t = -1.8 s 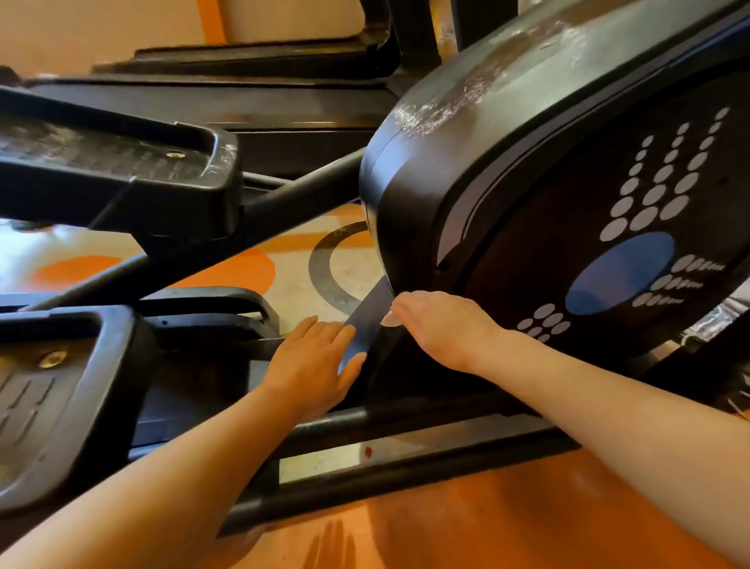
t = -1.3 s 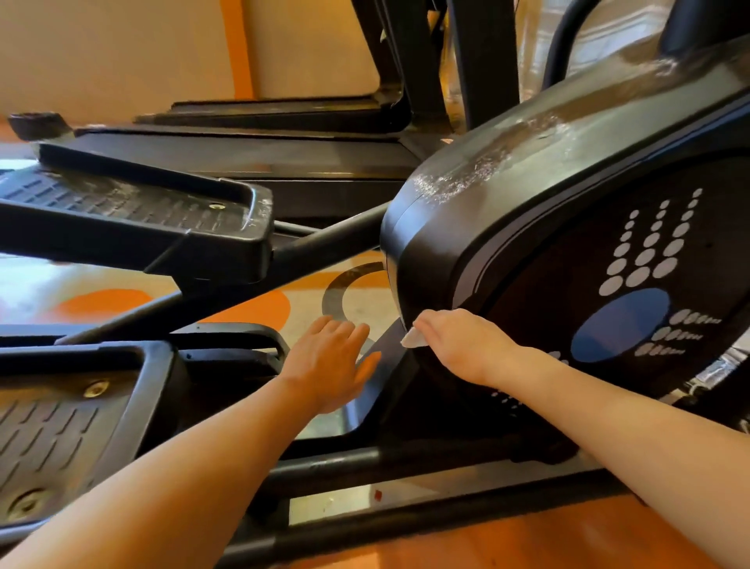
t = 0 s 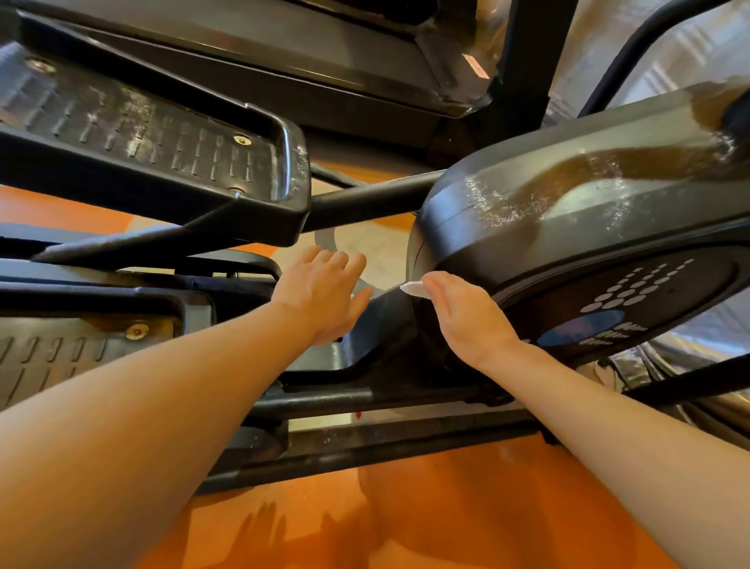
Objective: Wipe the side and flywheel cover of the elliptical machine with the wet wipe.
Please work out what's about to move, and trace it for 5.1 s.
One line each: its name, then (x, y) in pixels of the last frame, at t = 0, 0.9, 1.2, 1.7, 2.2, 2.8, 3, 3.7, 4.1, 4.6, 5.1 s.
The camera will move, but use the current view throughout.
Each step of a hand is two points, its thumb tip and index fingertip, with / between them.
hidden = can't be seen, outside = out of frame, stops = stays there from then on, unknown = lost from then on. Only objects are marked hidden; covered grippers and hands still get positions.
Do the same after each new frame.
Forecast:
white wet wipe: (416, 289) (456, 248) (477, 231) (497, 202) (491, 199) (497, 218) (531, 179) (509, 204) (555, 182) (583, 186) (595, 173)
left hand: (371, 285)/(357, 258) (401, 243)/(388, 215) (426, 245)/(411, 215) (473, 248)/(456, 207) (487, 250)/(466, 206) (479, 255)/(452, 214) (502, 248)/(472, 207) (512, 238)/(479, 202) (535, 238)/(506, 196) (528, 251)/(510, 205) (527, 251)/(509, 207)
right hand: (431, 284)/(422, 288) (476, 238)/(462, 255) (498, 226)/(482, 236) (516, 213)/(504, 195) (472, 230)/(473, 205) (479, 256)/(476, 222) (525, 215)/(528, 183) (485, 236)/(484, 205) (528, 211)/(539, 177) (579, 219)/(565, 186) (572, 200)/(557, 178)

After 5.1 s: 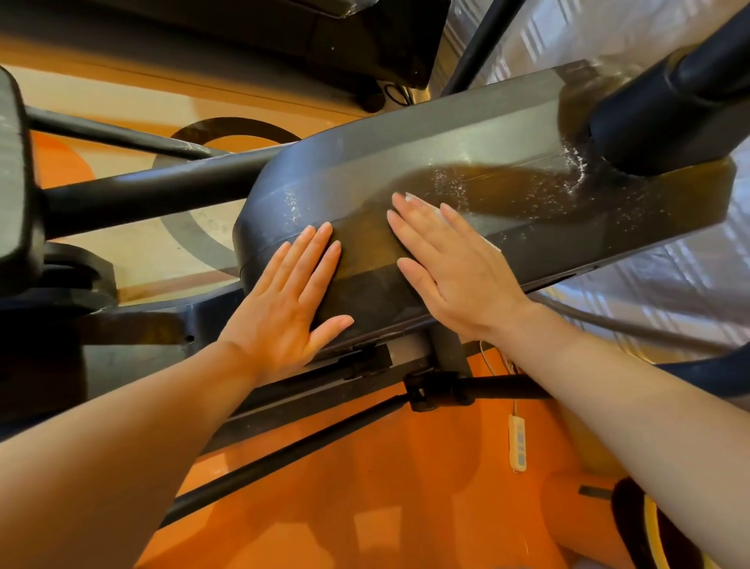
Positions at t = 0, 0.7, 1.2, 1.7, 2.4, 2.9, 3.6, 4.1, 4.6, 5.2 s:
white wet wipe: (434, 212) (451, 217) (455, 272) (464, 213) (510, 224) (511, 238) (550, 217) (563, 230) (528, 250) (481, 236)
right hand: (403, 253)/(395, 208) (413, 256)/(411, 203) (448, 228)/(445, 176) (420, 247)/(418, 195) (519, 182)/(533, 140) (517, 203)/(522, 153) (567, 183)/(585, 141) (568, 201)/(577, 154) (520, 243)/(516, 190) (481, 210)/(477, 161)

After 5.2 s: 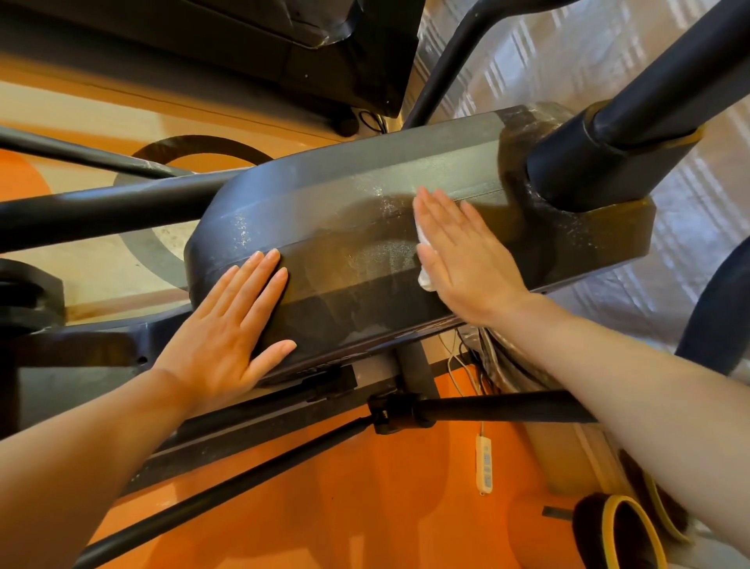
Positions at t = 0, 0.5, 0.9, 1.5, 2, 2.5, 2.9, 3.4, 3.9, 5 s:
white wet wipe: (425, 264) (380, 239) (411, 204) (394, 191) (421, 171) (332, 177) (384, 164) (349, 192) (303, 206) (288, 189)
left hand: (297, 335)/(287, 267) (295, 334)/(287, 268) (295, 335)/(288, 268) (295, 336)/(285, 268) (295, 331)/(284, 267) (293, 335)/(283, 268) (292, 336)/(278, 266) (293, 335)/(278, 268) (292, 330)/(274, 265) (292, 336)/(273, 277)
right hand: (425, 239)/(422, 193) (376, 229)/(376, 182) (396, 203)/(418, 158) (378, 185)/(402, 144) (410, 166)/(425, 128) (310, 192)/(311, 151) (373, 158)/(386, 125) (346, 167)/(342, 125) (293, 185)/(278, 150) (264, 222)/(244, 191)

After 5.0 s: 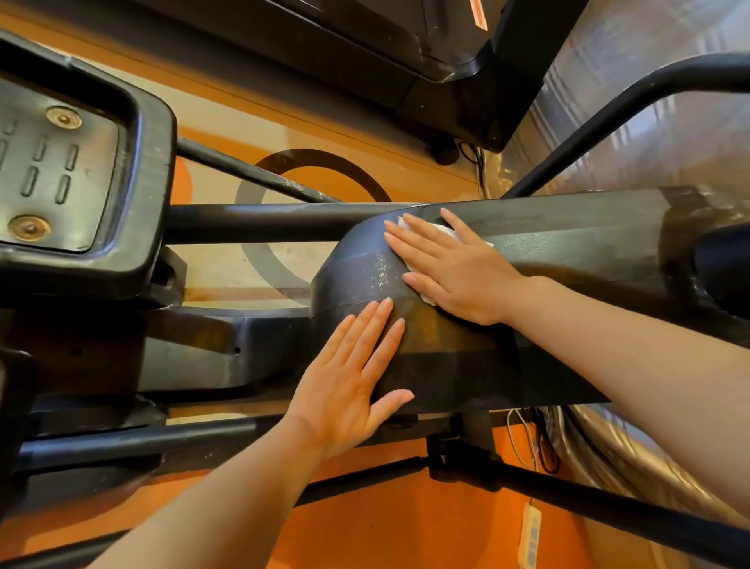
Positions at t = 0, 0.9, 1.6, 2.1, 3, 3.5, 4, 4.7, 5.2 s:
white wet wipe: (434, 241) (426, 270) (392, 280) (367, 292) (363, 291) (361, 287) (353, 285) (404, 259) (349, 252)
left hand: (409, 383)/(398, 319) (406, 383)/(385, 319) (405, 381)/(377, 316) (398, 380)/(364, 318) (394, 383)/(363, 320) stops
right hand: (407, 270)/(387, 233) (406, 285)/(399, 232) (371, 274)/(348, 238) (335, 275)/(307, 262) (338, 289)/(307, 286) (330, 267)/(310, 256) (322, 269)/(310, 256) (390, 261)/(373, 223) (328, 254)/(326, 234)

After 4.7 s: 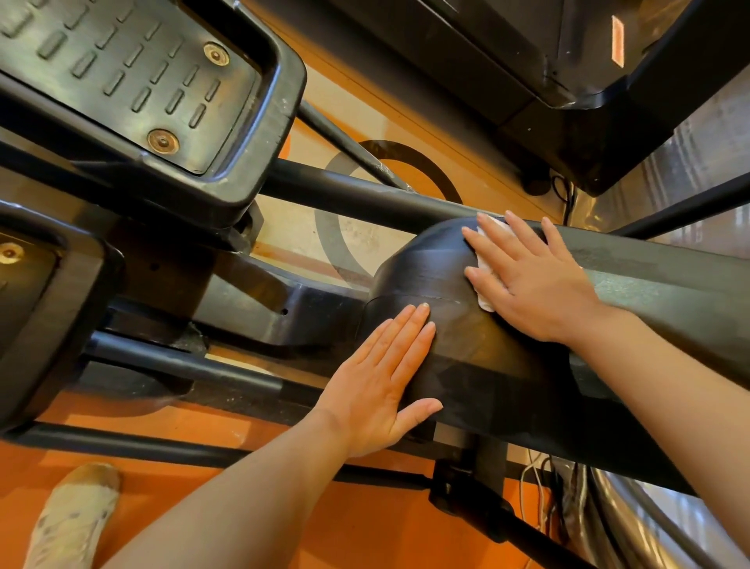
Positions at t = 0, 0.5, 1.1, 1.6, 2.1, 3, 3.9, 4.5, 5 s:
white wet wipe: (487, 267) (429, 247) (590, 296) (604, 383) (608, 434) outside outside outside outside
left hand: (438, 393)/(429, 319) (434, 390)/(423, 318) (438, 394)/(425, 322) (451, 414)/(442, 334) (514, 462)/(519, 377) outside/(580, 533) outside outside outside
right hand: (475, 264)/(465, 223) (410, 241)/(410, 223) (592, 283)/(596, 242) (600, 377)/(602, 324) (612, 444)/(627, 392) outside outside outside outside

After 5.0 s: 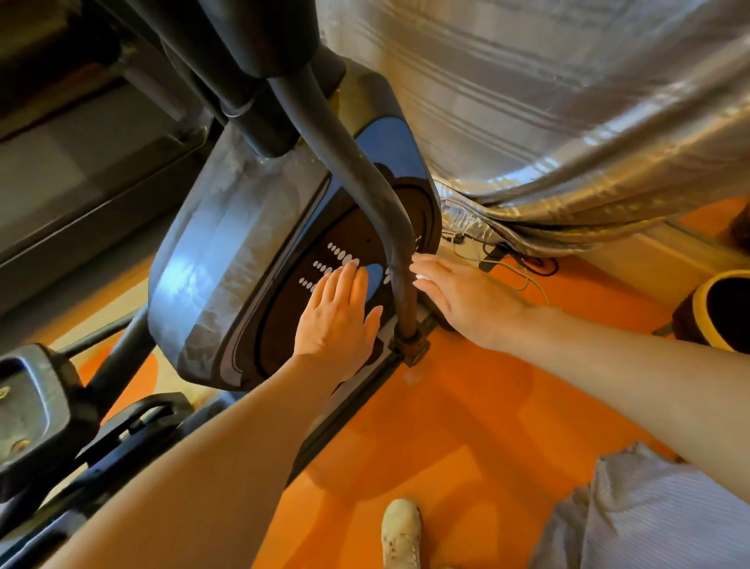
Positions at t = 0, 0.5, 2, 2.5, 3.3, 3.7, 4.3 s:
white wet wipe: (420, 276) (420, 202) hidden hidden (278, 159) (314, 102) (328, 97)
left hand: (382, 299)/(362, 257) (364, 248)/(342, 210) (309, 229)/(271, 202) (299, 227)/(265, 204) (303, 224)/(265, 204) (305, 226)/(265, 204) (313, 235)/(271, 207)
right hand: (419, 278)/(409, 263) (425, 220)/(414, 205) (336, 155)/(305, 132) unknown

